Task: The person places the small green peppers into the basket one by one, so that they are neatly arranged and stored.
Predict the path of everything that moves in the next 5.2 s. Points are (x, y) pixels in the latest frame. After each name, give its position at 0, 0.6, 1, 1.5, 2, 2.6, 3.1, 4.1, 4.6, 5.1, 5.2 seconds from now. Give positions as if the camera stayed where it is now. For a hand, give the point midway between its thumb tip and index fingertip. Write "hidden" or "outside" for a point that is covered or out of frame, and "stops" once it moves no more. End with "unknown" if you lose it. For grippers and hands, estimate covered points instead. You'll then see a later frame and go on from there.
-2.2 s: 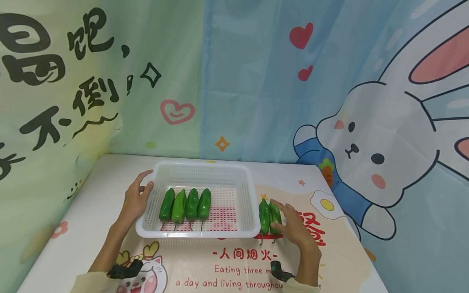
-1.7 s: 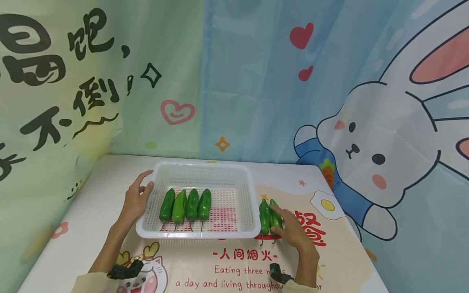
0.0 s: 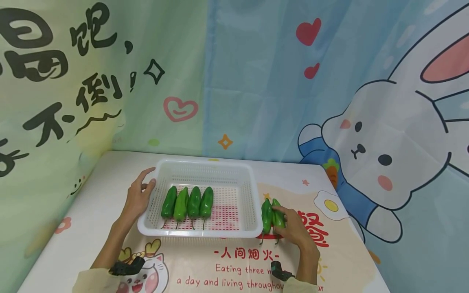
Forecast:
light green pepper: (278, 216) (279, 217) (280, 216) (281, 214) (282, 211) (280, 209) (277, 210) (260, 203) (248, 199) (237, 196) (236, 196)
right hand: (277, 216) (278, 217) (279, 217) (280, 215) (281, 211) (279, 211) (276, 211) (260, 205) (248, 201) (239, 199) (237, 198)

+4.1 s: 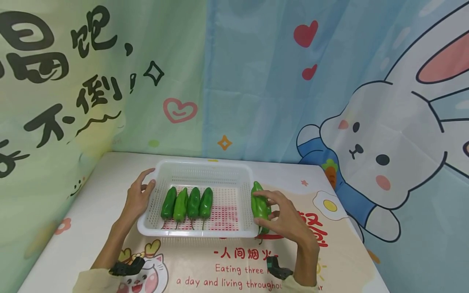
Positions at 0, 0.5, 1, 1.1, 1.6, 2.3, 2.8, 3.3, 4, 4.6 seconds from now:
light green pepper: (259, 203) (247, 199) (237, 196) (235, 196) (230, 196) (222, 196) (221, 198) (219, 200) stops
right hand: (260, 204) (247, 201) (238, 199) (236, 198) (230, 198) (223, 199) (222, 199) (220, 201) (218, 203) (224, 198)

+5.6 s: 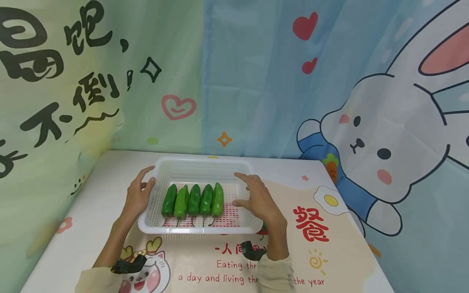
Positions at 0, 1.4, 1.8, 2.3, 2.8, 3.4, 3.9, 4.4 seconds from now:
right hand: (239, 187) (271, 190) (271, 198) (268, 205) (264, 211) (258, 212) stops

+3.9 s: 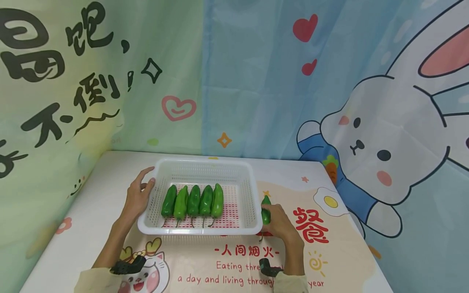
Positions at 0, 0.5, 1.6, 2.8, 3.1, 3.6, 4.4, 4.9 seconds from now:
dark green pepper: (266, 212) (266, 211) (271, 208) (276, 207) (276, 206) (276, 203) (268, 199) (259, 196)
right hand: (258, 216) (259, 216) (269, 214) (274, 213) (275, 212) (275, 208) (267, 203) (259, 201)

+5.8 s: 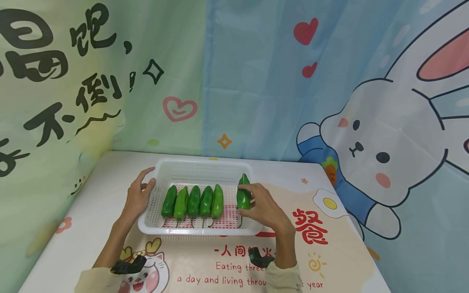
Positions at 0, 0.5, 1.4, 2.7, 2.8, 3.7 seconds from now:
dark green pepper: (244, 193) (236, 196) (232, 200) stops
right hand: (244, 198) (237, 200) (233, 205) (230, 205) (230, 204) (231, 197)

